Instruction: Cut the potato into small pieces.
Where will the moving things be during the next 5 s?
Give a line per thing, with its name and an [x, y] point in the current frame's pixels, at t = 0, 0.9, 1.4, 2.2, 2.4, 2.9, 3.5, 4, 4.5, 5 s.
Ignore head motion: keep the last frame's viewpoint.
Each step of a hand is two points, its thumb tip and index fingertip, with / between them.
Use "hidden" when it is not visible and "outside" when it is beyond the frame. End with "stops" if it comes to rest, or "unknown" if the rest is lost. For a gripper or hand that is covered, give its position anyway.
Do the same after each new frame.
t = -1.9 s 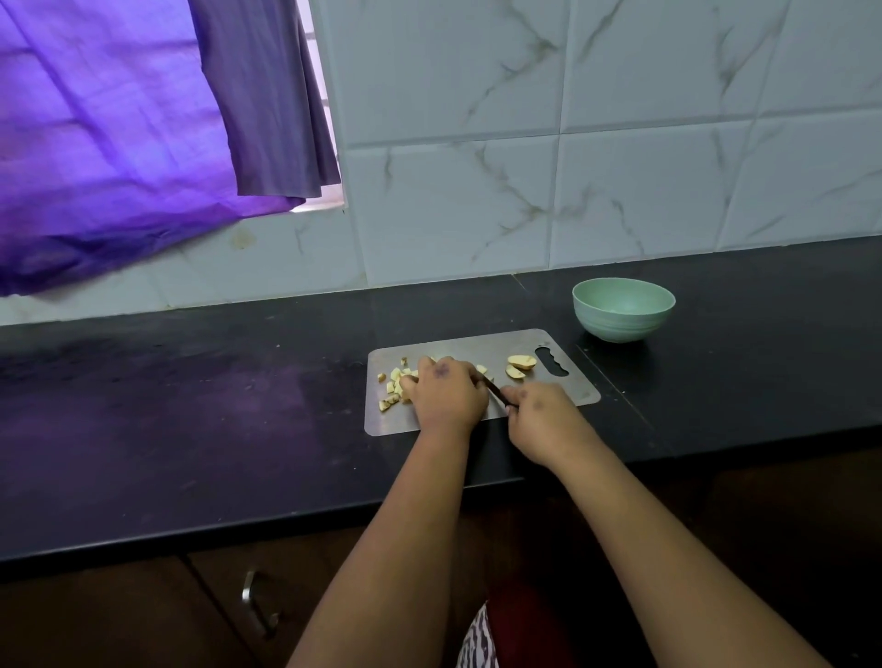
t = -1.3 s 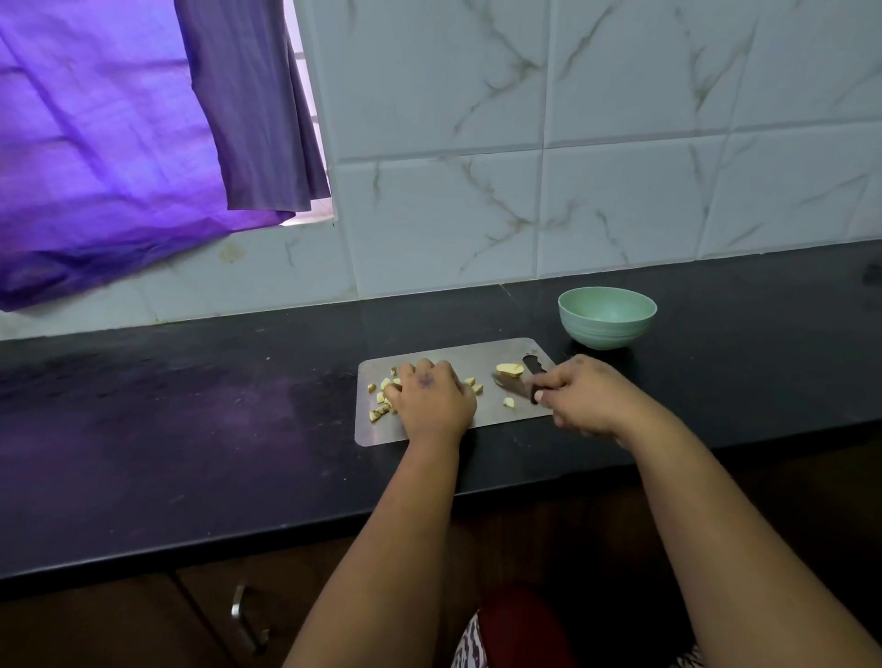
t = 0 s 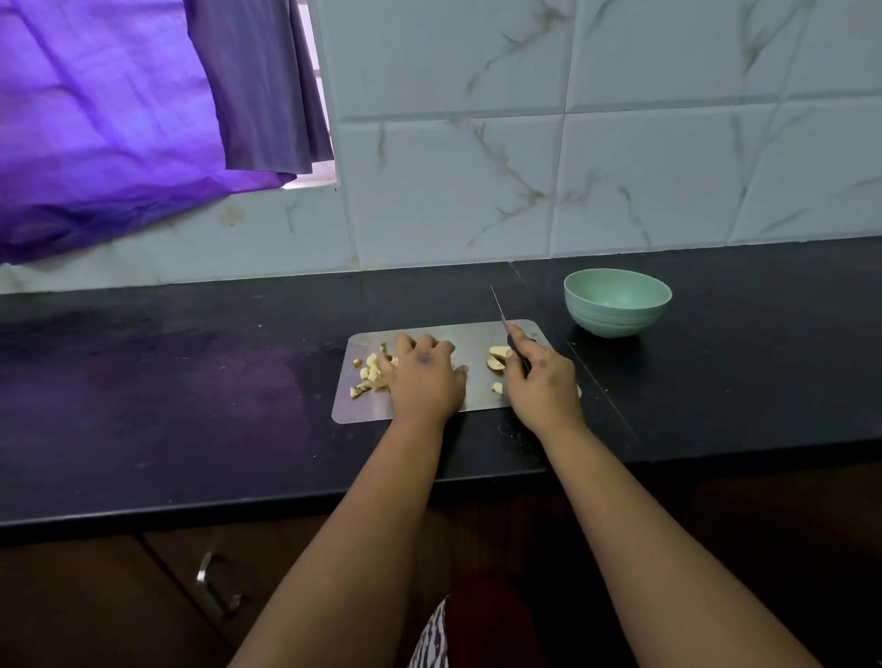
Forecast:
small black-handled knife: [509, 333] [511, 337] [510, 338] [513, 337] [527, 336] [531, 335] [495, 372] [473, 376] [493, 375] [466, 379]
smaller potato slice: [495, 364] [495, 364] [495, 364] [495, 364] [495, 364] [498, 362] [461, 368] [460, 370] stops
diced potato pieces: [372, 373] [387, 371] [387, 371] [396, 367] [367, 377] [370, 371] stops
left hand: [462, 359]/[451, 348] [493, 374]/[495, 371] [482, 365]/[469, 353] [407, 355]/[420, 348] [416, 354]/[427, 328] [494, 363]/[501, 357] [449, 358]/[456, 353] [454, 357]/[457, 358] [450, 363]/[457, 362] [449, 366]/[455, 368]
right hand: [514, 348]/[512, 318] [516, 351]/[511, 319] [515, 353]/[512, 322] [516, 350]/[514, 322] [532, 345]/[533, 322] [533, 345]/[535, 323] [500, 374]/[496, 355] [490, 389]/[477, 390] [507, 380]/[488, 372] [489, 397]/[482, 400]

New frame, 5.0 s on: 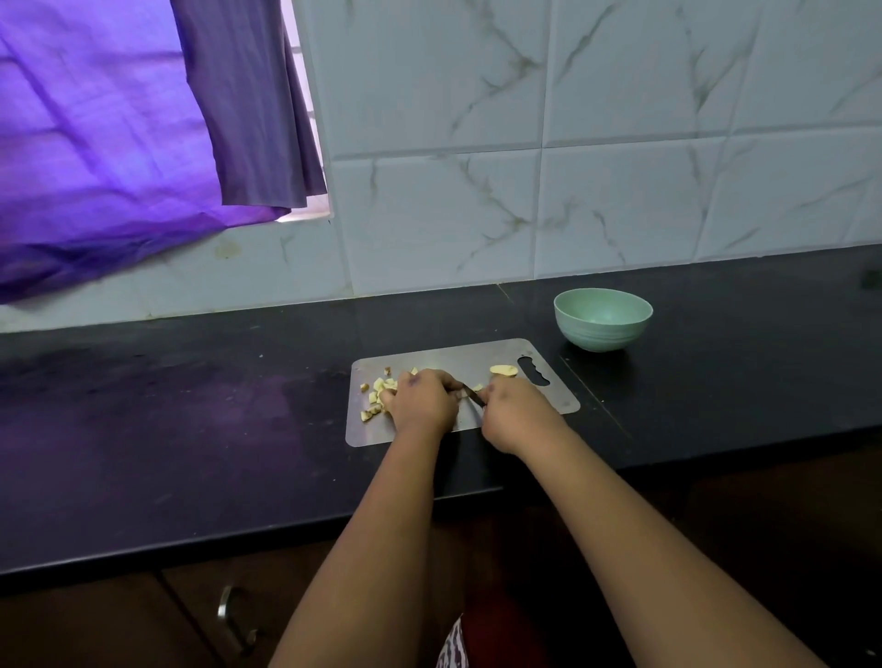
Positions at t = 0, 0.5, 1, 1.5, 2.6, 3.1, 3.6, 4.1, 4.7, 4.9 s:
small black-handled knife: [474, 397] [493, 391] [472, 402] [471, 402] [480, 404] [526, 392] [499, 350] stops
left hand: [454, 385]/[460, 387] [451, 385]/[451, 390] [448, 385]/[449, 387] [446, 385]/[449, 387] [447, 385]/[447, 389] [451, 383]/[445, 377] [451, 371]/[442, 379] [445, 375]/[439, 378] [466, 378]/[473, 377] [433, 376]/[440, 364]
right hand: [497, 413]/[490, 416] [508, 391]/[494, 391] [483, 410]/[473, 403] [482, 408]/[475, 404] [510, 413]/[498, 412] [538, 389]/[522, 392] [506, 360]/[497, 340] stops

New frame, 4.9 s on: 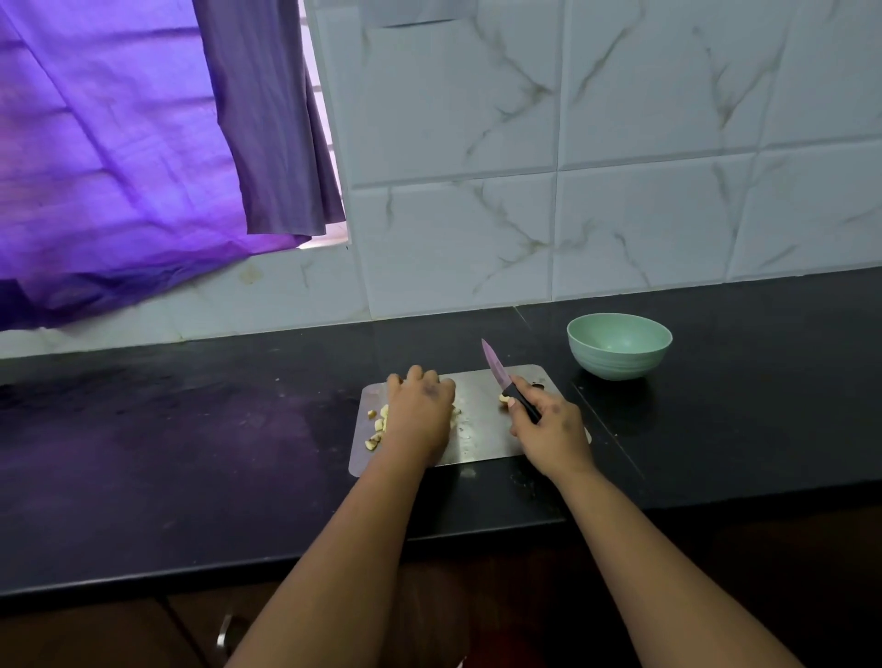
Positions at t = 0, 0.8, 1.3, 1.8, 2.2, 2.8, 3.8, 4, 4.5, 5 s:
small black-handled knife: [507, 386] [548, 373] [549, 371] [540, 376] [525, 397] [502, 422] [521, 407] [502, 418] [496, 419] [493, 419]
larger potato slice: [504, 401] [504, 401] [520, 402] [483, 413] stops
diced potato pieces: [382, 423] [379, 425] [400, 422] stops
left hand: [439, 405]/[446, 392] [451, 377]/[447, 376] [519, 399]/[526, 388] [476, 401]/[481, 399] [487, 406]/[482, 396] [482, 406]/[484, 398] [475, 409]/[480, 395] [475, 409]/[482, 399] stops
right hand: [513, 396]/[510, 369] [550, 383]/[554, 364] [547, 385]/[552, 366] [541, 388]/[544, 366] [530, 412]/[534, 382] [515, 430]/[507, 424] [533, 416]/[525, 396] [514, 430]/[507, 406] [508, 429]/[497, 408] [509, 436]/[500, 437]

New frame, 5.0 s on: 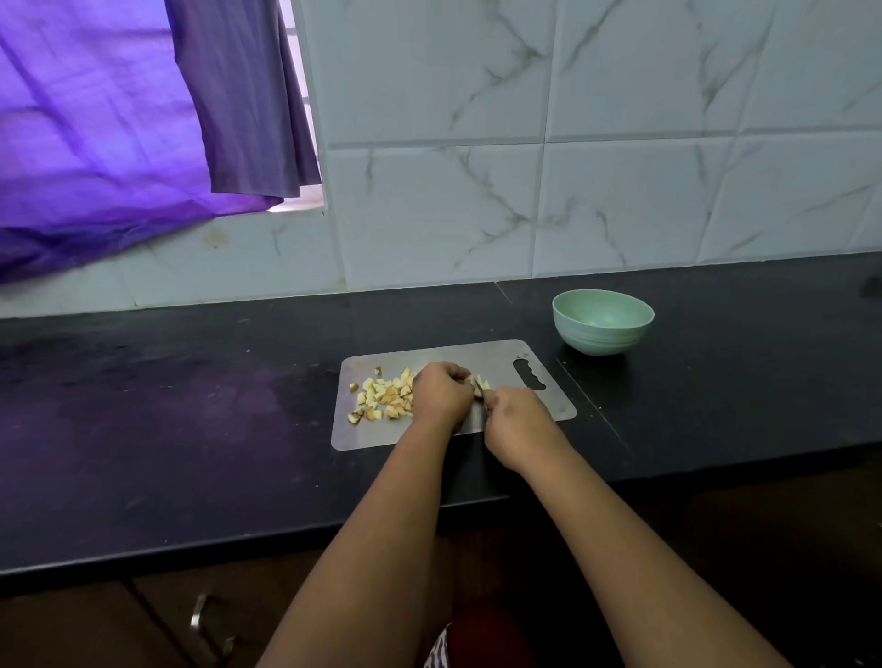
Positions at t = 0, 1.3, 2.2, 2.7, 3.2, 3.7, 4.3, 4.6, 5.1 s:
small black-handled knife: [481, 393] [480, 391] [480, 397] [467, 386] [518, 402] [509, 400] [507, 407] [494, 410] [500, 411]
right hand: [498, 409]/[488, 410] [497, 417]/[487, 423] [492, 408]/[482, 392] [477, 404]/[472, 403] [535, 402]/[517, 407] [521, 410]/[505, 389] [519, 414]/[507, 403] [508, 413]/[494, 391] [513, 413]/[501, 399]

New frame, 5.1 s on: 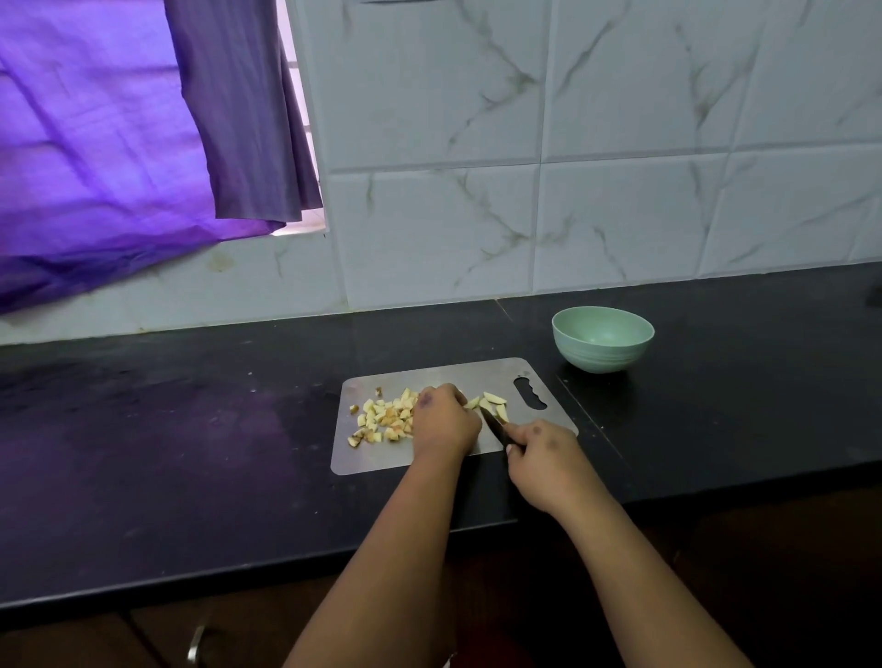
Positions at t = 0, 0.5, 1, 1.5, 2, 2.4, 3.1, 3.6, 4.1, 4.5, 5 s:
small black-handled knife: [500, 432] [496, 422] [489, 420] [501, 430] [481, 422] [491, 424] [506, 380] [508, 381] [521, 377] stops
left hand: [458, 407]/[460, 398] [461, 403]/[458, 398] [452, 403]/[458, 399] [455, 404]/[461, 401] [450, 409]/[459, 404] [449, 402]/[454, 393] [474, 402]/[462, 396] [476, 397]/[465, 396] [443, 402]/[449, 396] [461, 397]/[442, 396] [468, 389]/[463, 386]
right hand: [513, 434]/[501, 420] [509, 427]/[497, 403] [506, 432]/[492, 424] [519, 426]/[517, 413] [504, 439]/[485, 436] [510, 416]/[511, 407] [511, 394]/[507, 367] [515, 392]/[511, 366] [527, 388]/[529, 360] stops

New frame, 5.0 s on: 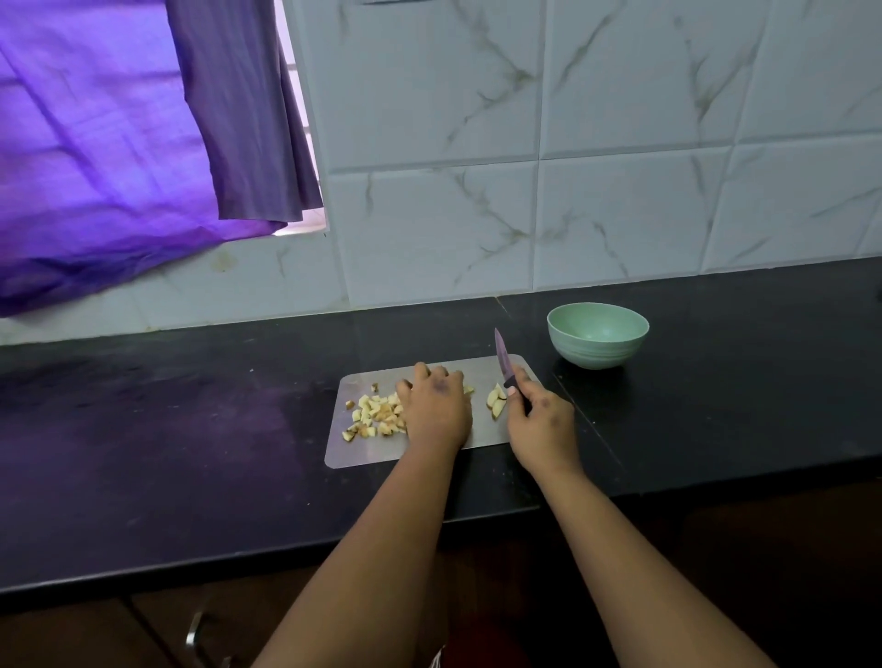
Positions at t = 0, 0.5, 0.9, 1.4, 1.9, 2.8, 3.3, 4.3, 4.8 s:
small black-handled knife: [509, 375] [506, 377] [509, 380] [493, 407] [480, 405] [475, 412] [516, 373] stops
left hand: [461, 385]/[457, 382] [464, 387]/[467, 386] [467, 395]/[458, 391] [453, 389]/[459, 389] [460, 391]/[456, 395] [445, 398]/[452, 395] [450, 390]/[439, 382] [429, 384]/[420, 385] [458, 375]/[450, 372]
right hand: [516, 386]/[515, 360] [512, 388]/[510, 363] [516, 390]/[515, 363] [502, 411]/[495, 390] [507, 411]/[497, 414] [491, 402]/[494, 402] [522, 377]/[517, 363] [527, 383]/[530, 361] [527, 385]/[530, 363]

